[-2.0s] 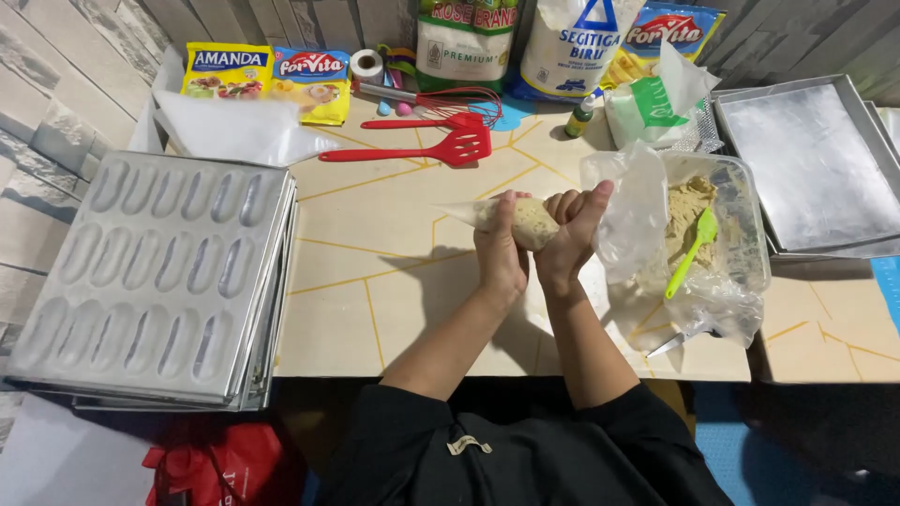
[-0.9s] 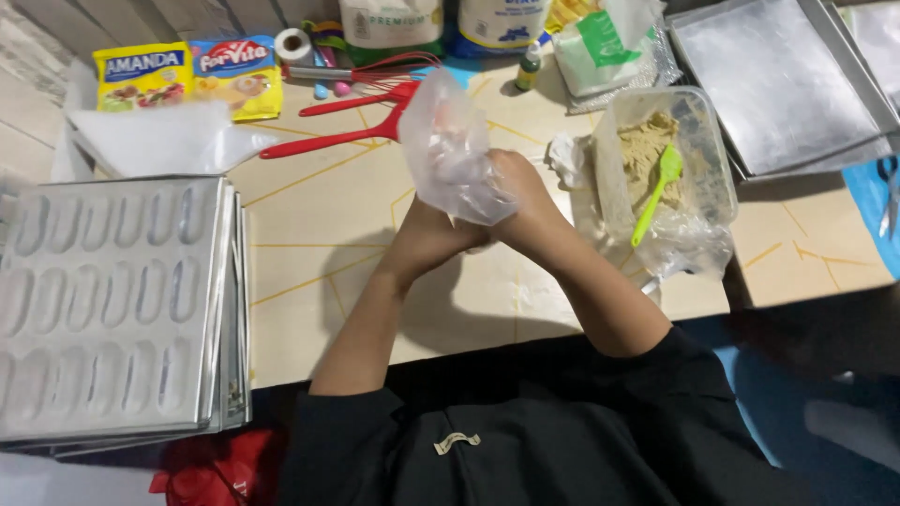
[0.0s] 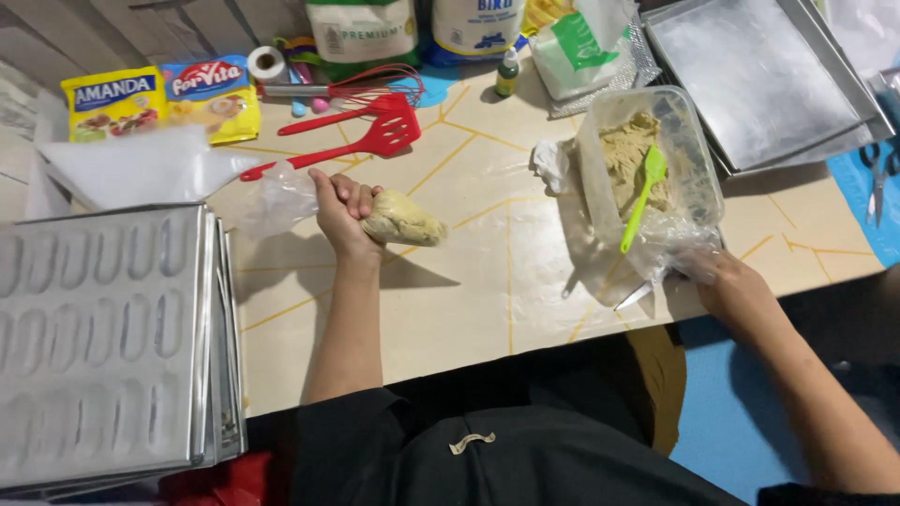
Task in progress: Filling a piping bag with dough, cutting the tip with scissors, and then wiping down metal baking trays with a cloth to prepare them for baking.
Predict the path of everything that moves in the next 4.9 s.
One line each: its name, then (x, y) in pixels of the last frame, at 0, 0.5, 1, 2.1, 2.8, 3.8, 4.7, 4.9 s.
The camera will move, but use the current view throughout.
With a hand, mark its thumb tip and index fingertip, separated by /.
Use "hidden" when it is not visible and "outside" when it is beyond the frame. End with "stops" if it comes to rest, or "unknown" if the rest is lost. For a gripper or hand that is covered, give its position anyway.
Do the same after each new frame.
clear piping bag filled with dough: (394, 219) (376, 208) (424, 210) (478, 199) (377, 207) (471, 229) (430, 190) (422, 195)
black-handled scissors: (652, 285) (634, 289) (532, 282) (588, 269) (630, 262) stops
left hand: (309, 171)/(344, 198) (284, 189)/(322, 203) (309, 190)/(360, 211) (373, 163)/(421, 190) (279, 176)/(318, 192) (386, 183)/(413, 208) (425, 168)/(421, 166) (420, 169)/(417, 166)
right hand: (697, 278)/(672, 260) (674, 311)/(667, 281) (544, 313)/(508, 299) (573, 287)/(586, 269) (649, 284)/(670, 280) (475, 279)/(484, 226) (458, 198)/(462, 188) (429, 219)/(435, 230)

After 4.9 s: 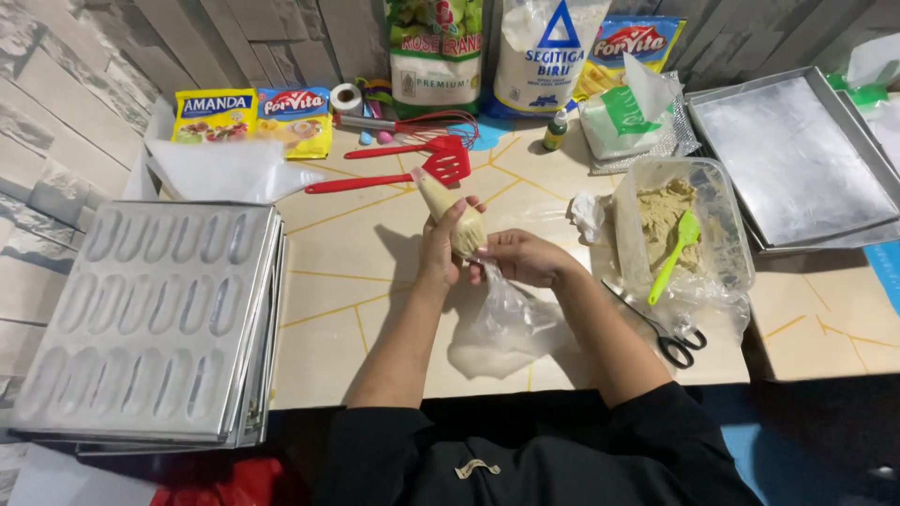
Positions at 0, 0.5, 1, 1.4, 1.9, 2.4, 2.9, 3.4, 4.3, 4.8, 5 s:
clear piping bag filled with dough: (463, 228) (454, 228) (452, 218) (453, 219) (462, 221) (603, 231) (572, 241) (558, 245) (545, 266) stops
metal baking tray with oval molds: (149, 311) (149, 311) (149, 311) (149, 311) (149, 311) (149, 311) (149, 311) (159, 303) (171, 303) (167, 295) (170, 291)
left hand: (464, 204)/(461, 202) (452, 203)/(463, 209) (489, 229)/(469, 215) (483, 217)/(467, 220) (440, 206)/(472, 199) (499, 237)/(508, 226) (283, 300)/(288, 276) (55, 323)/(59, 336) (119, 312)/(68, 364) (124, 308)/(81, 362) (123, 308)/(85, 354)
right hand: (467, 249)/(471, 260) (470, 256)/(482, 273) (481, 251)/(488, 269) (478, 254)/(486, 275) (485, 251)/(490, 269) (599, 259)/(598, 279) (591, 260)/(584, 255) (585, 268)/(604, 251) (582, 320)/(586, 293) (579, 304)/(577, 285) (568, 222)/(598, 198)

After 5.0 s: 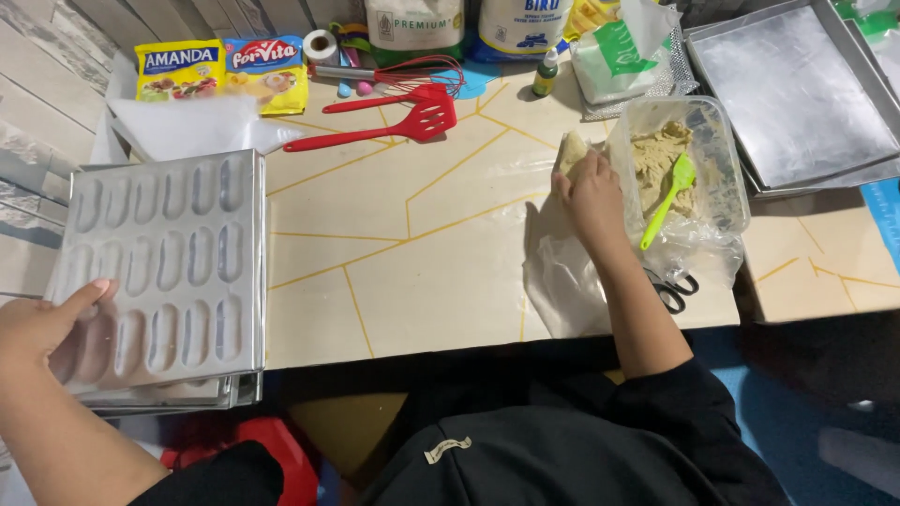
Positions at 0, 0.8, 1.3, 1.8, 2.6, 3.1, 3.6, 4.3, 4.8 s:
crumpled white wiping cloth: hidden (534, 148) (361, 259) (379, 241) (525, 181) (514, 197) (489, 148) (461, 204) (426, 215)
metal baking tray with oval molds: (155, 264) (164, 268) (186, 263) (234, 226) (425, 248) (448, 243) (445, 243) stops
left hand: (107, 282)/(74, 330) (115, 278)/(67, 316) (145, 266)/(90, 282) (170, 250)/(134, 240) (372, 278)/(353, 267) (400, 274)/(366, 258) (373, 250)/(352, 230) (382, 257)/(365, 235) (382, 257)/(365, 233)
right hand: (562, 175)/(592, 149) (533, 163)/(535, 160) (343, 239)/(339, 251) (358, 210)/(344, 218) (526, 193)/(519, 168) (516, 200)/(509, 183) (501, 159)/(490, 147) (465, 205)/(459, 202) (420, 223)/(416, 219)

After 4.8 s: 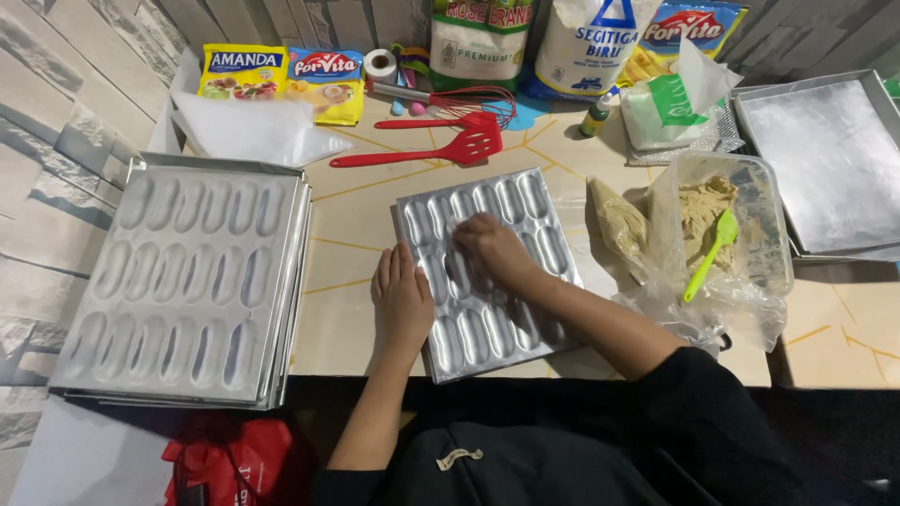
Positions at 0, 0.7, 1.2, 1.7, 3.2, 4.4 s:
crumpled white wiping cloth: (465, 236) (413, 247) (427, 262) hidden (469, 259) (500, 175)
left hand: (419, 272)/(404, 246) (416, 280)/(402, 245) (415, 273)/(404, 244) (418, 265)/(404, 241) (431, 244)/(417, 215) (428, 217)/(413, 189)
right hand: (459, 243)/(454, 238) (423, 242)/(412, 244) (438, 266)/(426, 266) (456, 255)/(444, 255) (485, 270)/(474, 265) (511, 183)/(502, 180)

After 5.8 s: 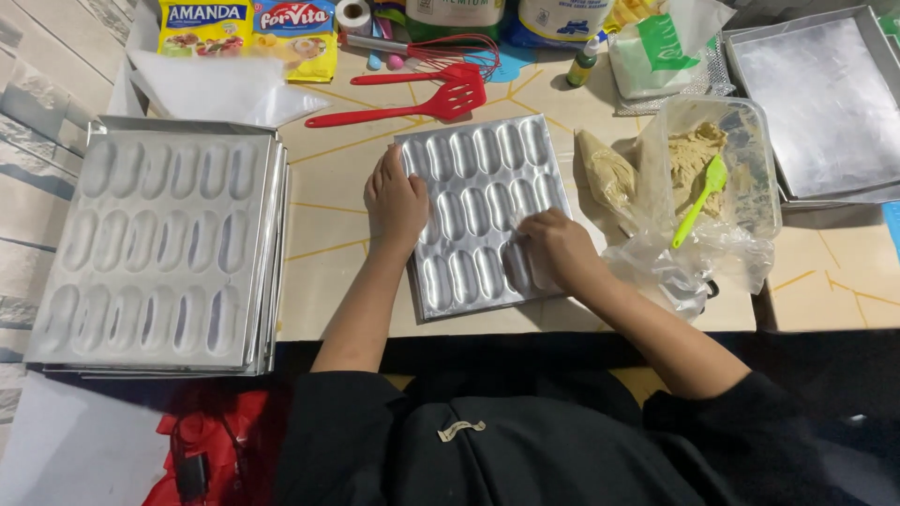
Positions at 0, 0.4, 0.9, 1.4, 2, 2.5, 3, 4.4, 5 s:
crumpled white wiping cloth: (517, 238) (540, 134) (556, 207) (575, 294) (530, 240) (557, 95) (471, 123) (428, 244) (406, 212)
left hand: (412, 180)/(399, 150) (411, 181)/(399, 151) (411, 181)/(399, 150) (414, 178)/(395, 147) (539, 256)/(535, 242) (420, 197)/(386, 171) (420, 195)/(397, 184) (402, 148)/(392, 144) (402, 151)/(392, 148)
right hand: (530, 241)/(520, 237) (550, 137)/(543, 136) (545, 187)/(536, 189) (590, 300)/(577, 294) (545, 233)/(536, 222) (563, 106)/(563, 103) (474, 144)/(476, 143) (436, 255)/(430, 254) (440, 182)/(428, 184)

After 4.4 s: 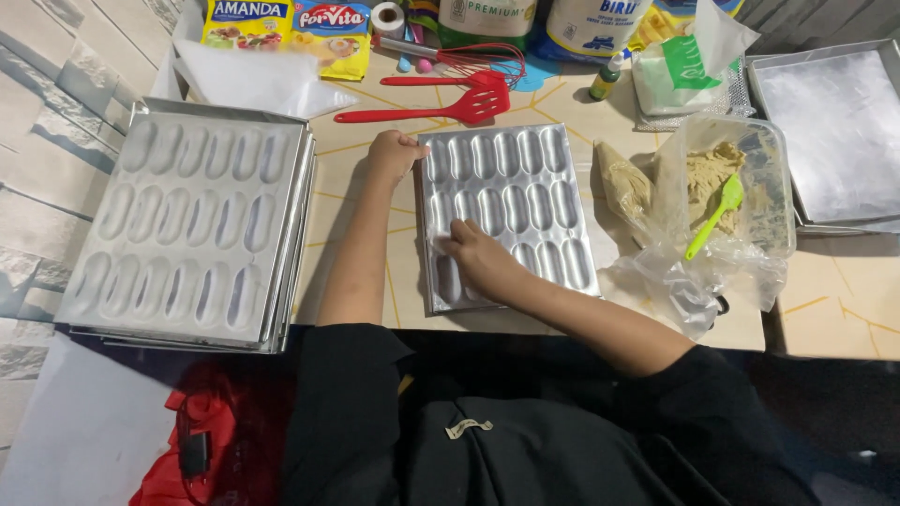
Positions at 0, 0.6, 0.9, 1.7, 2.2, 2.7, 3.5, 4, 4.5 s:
crumpled white wiping cloth: (444, 243) (425, 212) (416, 196) (450, 179) (464, 344) (431, 265) (429, 301) (520, 300) (502, 223)
left hand: (424, 150)/(415, 146) (424, 152)/(415, 149) (424, 153)/(413, 151) (424, 153)/(414, 151) (427, 155)/(415, 152) (426, 153)/(413, 149) (439, 170)/(416, 148) (447, 171)/(427, 151) (438, 171)/(426, 151)
right hand: (452, 255)/(445, 254) (460, 184)/(449, 185) (427, 197)/(421, 202) (463, 181)/(451, 174) (472, 337)/(466, 341) (446, 278)/(434, 276) (443, 315)/(432, 310) (536, 316)/(526, 310) (518, 225)/(505, 221)

